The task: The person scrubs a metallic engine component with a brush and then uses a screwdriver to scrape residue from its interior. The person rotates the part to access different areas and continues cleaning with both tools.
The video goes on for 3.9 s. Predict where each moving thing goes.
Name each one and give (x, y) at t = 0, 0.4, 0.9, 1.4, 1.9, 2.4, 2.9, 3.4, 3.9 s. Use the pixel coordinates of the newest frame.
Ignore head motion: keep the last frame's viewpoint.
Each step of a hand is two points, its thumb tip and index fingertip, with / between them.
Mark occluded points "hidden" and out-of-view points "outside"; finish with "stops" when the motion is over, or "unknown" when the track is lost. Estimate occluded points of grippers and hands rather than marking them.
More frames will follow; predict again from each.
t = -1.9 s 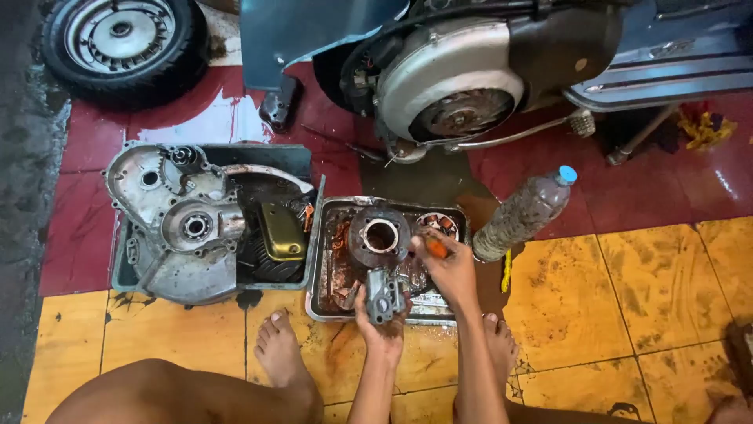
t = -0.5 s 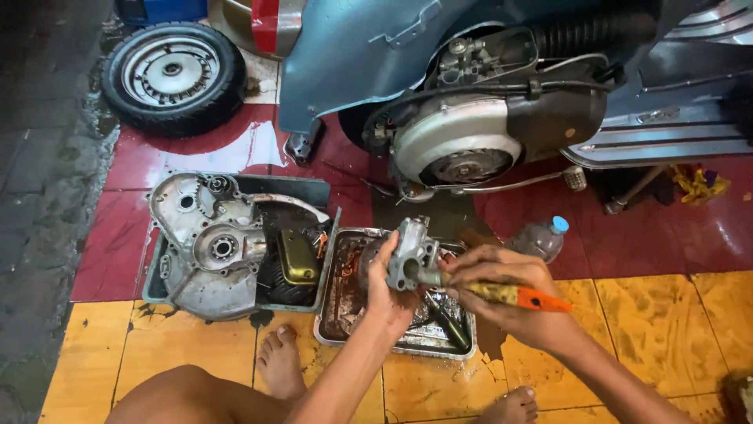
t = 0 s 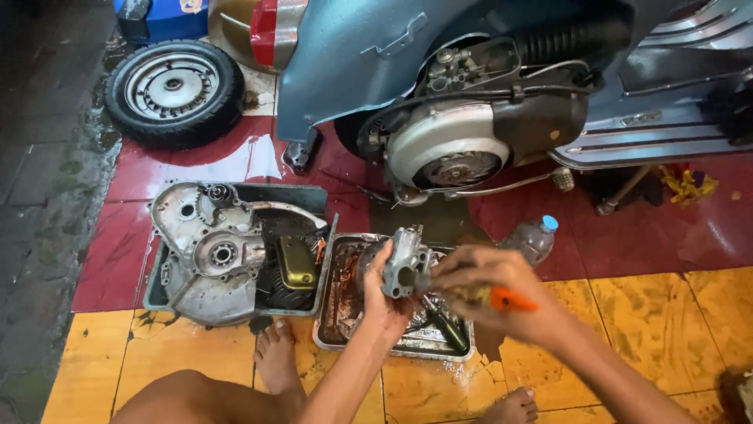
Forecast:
grey metal carburetor: (406, 263) (401, 254) (408, 252) (421, 257) (433, 289) (416, 276) (444, 252) (442, 236) (409, 258)
orange-handled brush: (471, 291) (469, 242) (480, 226) (510, 258) (485, 281) (479, 255) (475, 226) (481, 209) (497, 233)
left hand: (389, 243)/(411, 248) (379, 238)/(407, 240) (386, 232)/(407, 236) (398, 240)/(415, 243) (411, 269)/(427, 261) (386, 265)/(403, 247) (425, 242)/(393, 242) (406, 217)/(426, 218) (386, 238)/(395, 231)
right hand: (444, 300)/(427, 286) (436, 265)/(429, 249) (441, 235)/(438, 225) (464, 263)/(459, 252) (449, 291)/(438, 280) (442, 253)/(434, 236) (469, 211)/(442, 217) (471, 167)/(451, 188) (457, 224)/(449, 209)

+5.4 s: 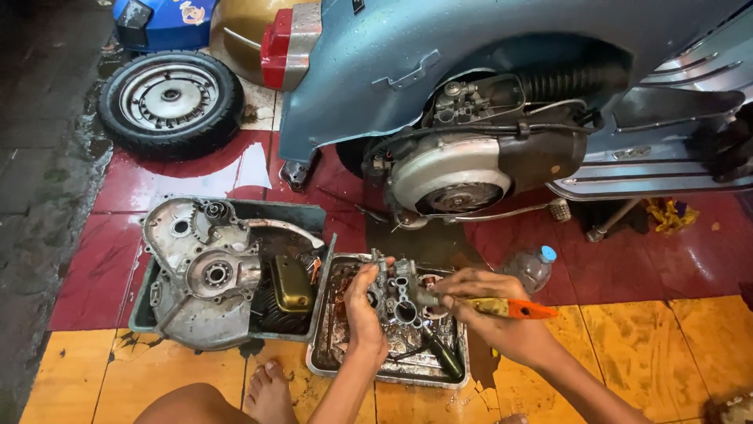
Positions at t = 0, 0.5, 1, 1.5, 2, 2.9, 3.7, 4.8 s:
grey metal carburetor: (400, 293) (411, 302) (412, 305) (407, 295) (400, 291) (395, 292) (400, 290) (408, 292)
orange-handled brush: (488, 306) (478, 302) (479, 300) (463, 315) (447, 339) (452, 349) (470, 320) (496, 286)
left hand: (377, 272)/(384, 264) (388, 270)/(393, 263) (384, 271)/(396, 268) (380, 261)/(391, 263) (379, 264)/(395, 277) (374, 274)/(388, 280) (394, 283)/(387, 273) (396, 286)/(399, 262)
right hand: (445, 302)/(432, 300) (430, 298)/(424, 279) (437, 294)/(429, 284) (428, 312)/(416, 302) (420, 333)/(402, 315) (439, 338)/(410, 326) (433, 311)/(425, 298) (456, 280)/(449, 269)

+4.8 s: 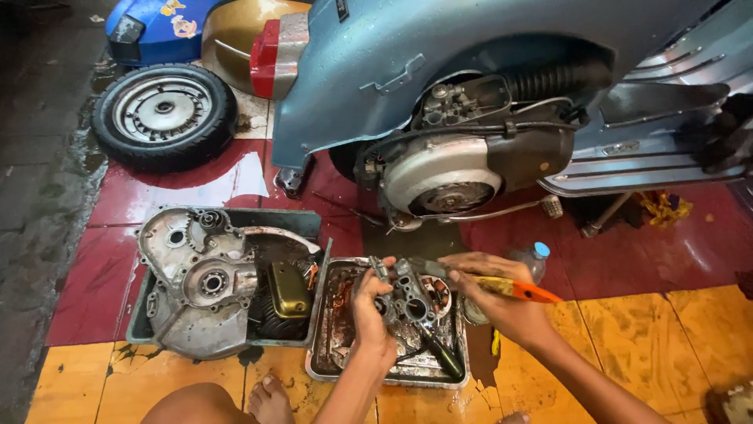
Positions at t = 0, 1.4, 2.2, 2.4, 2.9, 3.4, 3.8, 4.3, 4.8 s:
grey metal carburetor: (404, 293) (390, 289) (389, 286) (392, 285) (391, 282) (390, 283) (392, 289) (393, 290) (403, 297)
orange-handled brush: (489, 284) (455, 347) (447, 356) (445, 352) (440, 362) (473, 323) (456, 342) (489, 314) (494, 289)
left hand: (391, 288)/(394, 263) (354, 274)/(382, 273) (350, 273)/(384, 272) (352, 271)/(386, 274) (357, 274)/(398, 277) (355, 273)/(377, 273) (364, 277)/(383, 276) (365, 284)/(381, 275) (379, 302)/(381, 272)
right hand: (450, 279)/(443, 268) (431, 346)/(405, 322) (437, 346)/(401, 331) (454, 331)/(402, 327) (423, 344)/(394, 331) (436, 319)/(419, 303) (434, 329)/(404, 315) (439, 303)/(430, 288) (450, 291)/(445, 281)

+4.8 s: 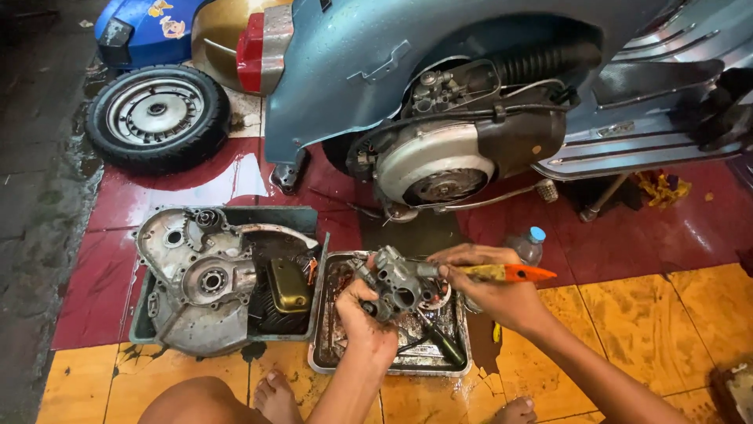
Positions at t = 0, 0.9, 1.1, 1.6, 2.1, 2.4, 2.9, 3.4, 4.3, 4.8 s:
grey metal carburetor: (398, 285) (404, 288) (400, 287) (412, 281) (415, 279) (398, 282) stops
orange-handled brush: (486, 272) (474, 278) (447, 289) (463, 278) (465, 275) (458, 285) (514, 264) (468, 296) (472, 285) (469, 296)
left hand: (373, 290)/(375, 261) (393, 295)/(389, 255) (398, 282)/(386, 263) (378, 262)/(401, 263) (368, 264)/(387, 254) (362, 267)/(388, 260) (363, 269)/(390, 262) (373, 262)/(387, 259) (362, 258)/(377, 264) (368, 259)/(366, 273)
right hand: (442, 276)/(437, 267) (440, 270)/(424, 246) (419, 298)/(416, 254) (438, 277)/(425, 283) (438, 272)/(417, 295) (423, 277)/(420, 265) (510, 238)/(470, 243) (425, 288)/(420, 276) (434, 280)/(428, 267) (429, 286)/(421, 279)

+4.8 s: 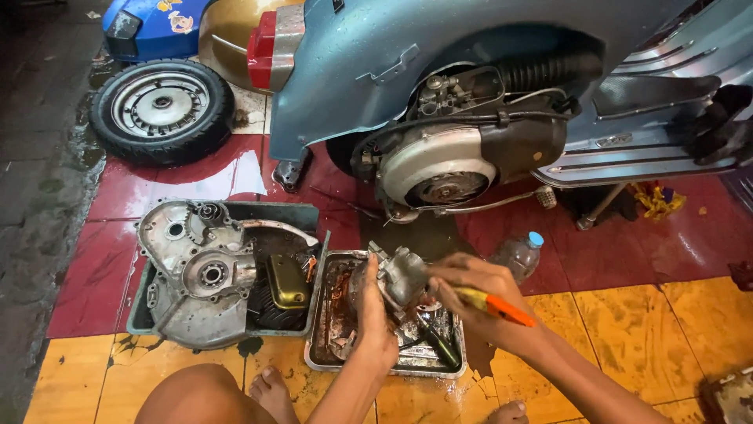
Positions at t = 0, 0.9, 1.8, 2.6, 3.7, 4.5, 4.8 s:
grey metal carburetor: (401, 279) (398, 292) (396, 281) (394, 280) (391, 285) (399, 293) (404, 301)
orange-handled brush: (472, 297) (488, 288) (497, 285) (485, 293) (483, 296) (483, 313) (468, 316)
left hand: (374, 257)/(370, 271) (357, 272)/(395, 264) (365, 250)/(397, 257) (368, 252)/(397, 256) (364, 273)/(408, 251) (378, 279)/(388, 281) (392, 283)/(412, 275)
right hand: (433, 285)/(425, 278) (446, 279)/(434, 274) (451, 278)/(439, 266) (443, 288)/(434, 277) (440, 285)/(428, 277) (441, 304)/(429, 297) (432, 312)/(420, 295)

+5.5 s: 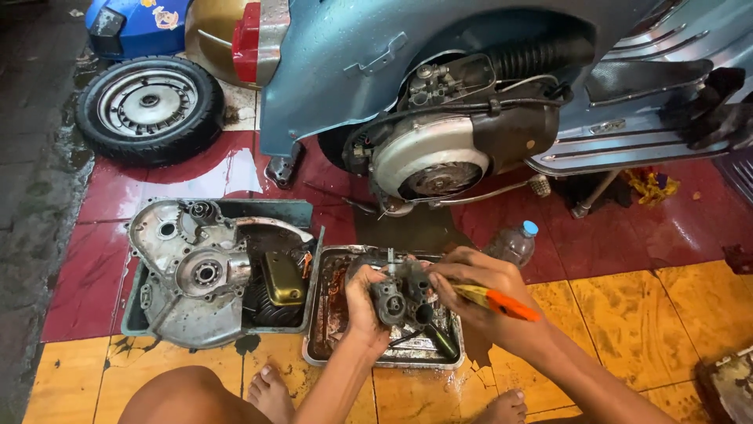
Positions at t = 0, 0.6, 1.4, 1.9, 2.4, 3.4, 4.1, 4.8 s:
grey metal carburetor: (400, 291) (401, 292) (428, 262) (365, 202) (369, 290) (375, 299) (370, 354) (387, 332)
orange-handled brush: (476, 294) (455, 292) (551, 270) (411, 185) (395, 302) (433, 343) (392, 348) (429, 300)
left hand: (380, 273)/(392, 278) (392, 279)/(400, 262) (403, 221)/(422, 231) (345, 175)/(383, 178) (356, 279)/(361, 282) (358, 287)/(361, 294) (357, 338)/(360, 343) (371, 315)/(378, 319)
right hand: (435, 283)/(426, 274) (423, 294)/(432, 310) (468, 241)/(464, 244) (382, 187)/(378, 190) (376, 289)/(374, 287) (437, 331)/(427, 321) (397, 325)/(394, 319) (567, 351)/(562, 370)

